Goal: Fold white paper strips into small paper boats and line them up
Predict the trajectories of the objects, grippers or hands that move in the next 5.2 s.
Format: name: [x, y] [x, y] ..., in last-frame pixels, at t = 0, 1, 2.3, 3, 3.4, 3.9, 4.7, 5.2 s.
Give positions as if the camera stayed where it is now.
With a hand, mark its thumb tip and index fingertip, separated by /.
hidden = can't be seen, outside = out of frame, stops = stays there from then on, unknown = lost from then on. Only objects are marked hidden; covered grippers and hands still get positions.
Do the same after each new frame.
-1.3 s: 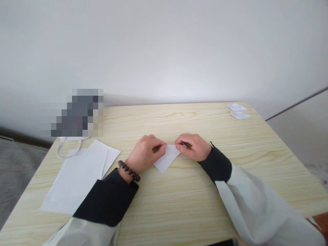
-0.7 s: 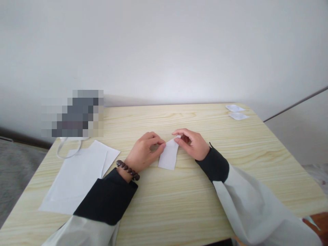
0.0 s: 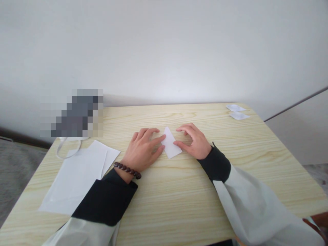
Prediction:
folded white paper: [171, 143] [165, 137] stops
left hand: [163, 146]/[167, 138] [165, 144]/[166, 145] [165, 148]/[171, 144] [165, 149]/[170, 144] [165, 149]/[171, 143] [169, 149]/[171, 143] [169, 150]/[171, 144] [169, 151]/[170, 150]
right hand: [174, 143]/[175, 133] [175, 138]/[176, 142] [176, 137]/[179, 139] [176, 137]/[179, 140] [176, 137]/[179, 140] [174, 140]/[177, 137] stops

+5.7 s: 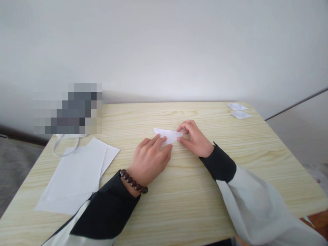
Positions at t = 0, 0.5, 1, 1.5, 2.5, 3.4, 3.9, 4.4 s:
left hand: [169, 149]/[171, 149] [169, 149]/[171, 149] [170, 149]/[172, 148] [170, 149]/[172, 148] [165, 142]/[165, 132] stops
right hand: [180, 138]/[179, 132] [180, 137]/[178, 131] [174, 140]/[177, 131] [174, 139]/[176, 130] [173, 141]/[171, 132] stops

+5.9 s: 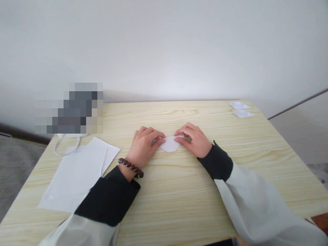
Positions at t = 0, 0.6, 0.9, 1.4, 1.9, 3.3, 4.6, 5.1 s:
left hand: [164, 140]/[165, 139] [164, 140]/[164, 138] [164, 140]/[165, 142] [162, 143]/[169, 142] [155, 152]/[162, 144] [158, 142]/[159, 137] stops
right hand: [175, 139]/[175, 137] [180, 139]/[175, 136] [181, 139]/[175, 141] [181, 139]/[172, 139] [186, 143]/[178, 142] [171, 138]/[169, 132] [174, 139]/[175, 140] [174, 141]/[175, 142]

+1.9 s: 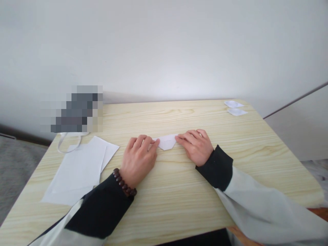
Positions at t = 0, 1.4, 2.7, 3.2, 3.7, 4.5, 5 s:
left hand: [152, 149]/[159, 142] [155, 140]/[157, 136] [155, 137]/[157, 137] [154, 138]/[158, 136] [157, 139]/[159, 138] [158, 140]/[158, 139] [153, 137]/[157, 135]
right hand: [182, 141]/[175, 140] [167, 136]/[166, 130] [170, 137]/[171, 138] [170, 138]/[171, 140] [169, 140]/[169, 141] [169, 141]/[168, 140] [173, 138]/[166, 137]

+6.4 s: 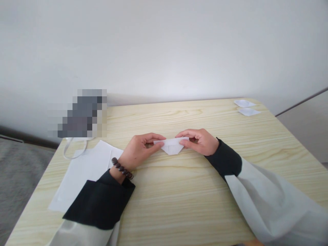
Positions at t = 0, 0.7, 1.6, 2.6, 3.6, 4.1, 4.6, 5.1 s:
folded white paper: [172, 145] [171, 149] [169, 139] [167, 137] [167, 137] [167, 137] [167, 136] [164, 136]
left hand: [164, 143]/[164, 141] [167, 146]/[167, 145] [160, 140]/[164, 138] [158, 143]/[158, 144] [159, 139]/[160, 137] [159, 138]/[160, 136] [157, 137]/[159, 135] [163, 143]/[166, 137]
right hand: [181, 143]/[176, 140] [176, 147]/[178, 147] [182, 138]/[178, 139] [180, 139]/[174, 138] [177, 137]/[172, 135] [179, 135]/[173, 133] [182, 138]/[171, 143] [180, 142]/[174, 142]

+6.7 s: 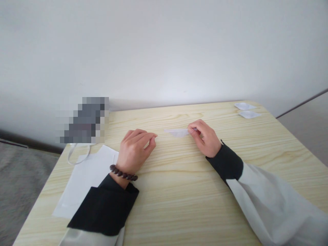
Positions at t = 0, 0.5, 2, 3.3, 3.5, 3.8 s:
folded white paper: [177, 133] [173, 138] [170, 141] [166, 148] stops
left hand: [155, 138]/[158, 139] [158, 142]/[163, 126] [171, 147]/[171, 140] [173, 148]/[174, 145] [173, 148]/[175, 144] [174, 148]/[177, 144]
right hand: [190, 130]/[187, 133] [184, 136]/[182, 136] [184, 141]/[180, 139] [182, 145]/[178, 144] stops

